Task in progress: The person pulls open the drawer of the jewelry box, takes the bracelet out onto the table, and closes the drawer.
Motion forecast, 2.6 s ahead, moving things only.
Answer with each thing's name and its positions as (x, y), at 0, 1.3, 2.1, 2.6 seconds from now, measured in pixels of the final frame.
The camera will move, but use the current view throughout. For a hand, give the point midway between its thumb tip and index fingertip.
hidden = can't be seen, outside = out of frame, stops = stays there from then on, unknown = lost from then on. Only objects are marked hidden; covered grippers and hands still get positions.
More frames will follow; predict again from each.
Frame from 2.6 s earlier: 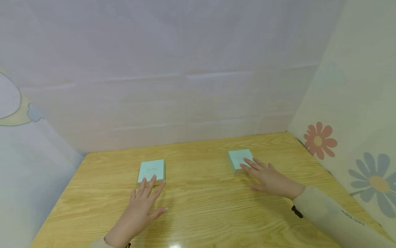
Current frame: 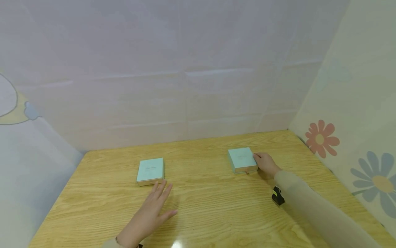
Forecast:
left hand: (178, 198) (195, 194) (210, 192) (216, 191)

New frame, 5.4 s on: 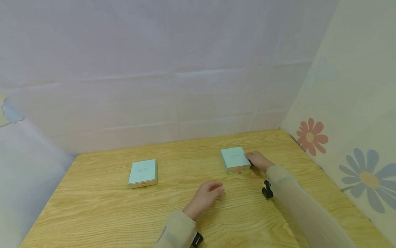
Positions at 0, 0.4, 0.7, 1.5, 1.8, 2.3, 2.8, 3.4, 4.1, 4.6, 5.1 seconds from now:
left hand: (228, 187) (231, 187) (233, 186) (238, 184) (238, 181) (239, 179) (239, 180) (241, 178) (243, 174) (245, 173) (246, 171)

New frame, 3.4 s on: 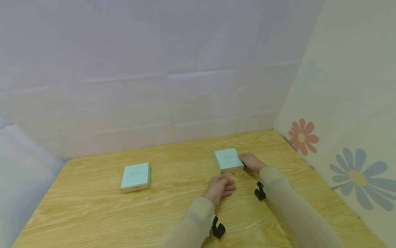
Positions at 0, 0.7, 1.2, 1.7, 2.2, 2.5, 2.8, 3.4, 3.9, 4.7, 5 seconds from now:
left hand: (235, 179) (237, 175) (239, 173) (239, 172) (239, 173) (239, 173) (240, 173) (240, 173) (240, 174) (241, 176) (241, 177)

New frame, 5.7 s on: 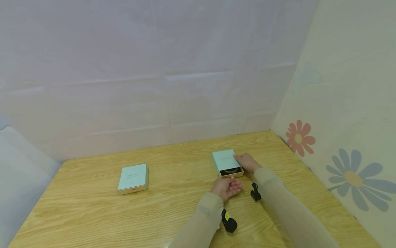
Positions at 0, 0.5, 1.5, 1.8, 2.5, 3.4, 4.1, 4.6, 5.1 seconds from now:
left hand: (240, 180) (242, 182) (243, 184) (243, 185) (244, 186) (244, 188) stops

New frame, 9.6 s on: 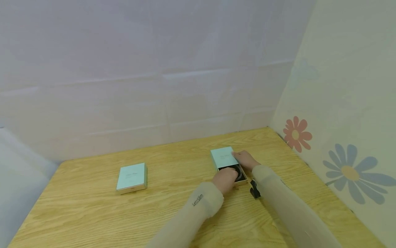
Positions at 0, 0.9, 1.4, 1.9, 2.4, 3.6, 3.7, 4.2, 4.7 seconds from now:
pale pink bangle bracelet: (233, 172) (232, 172) (232, 170) (232, 170) (233, 170) (230, 167) (230, 167) (228, 166) (225, 167)
left hand: (242, 185) (241, 185) (240, 181) (240, 181) (240, 179) (231, 164) (231, 163) (227, 163) (223, 164)

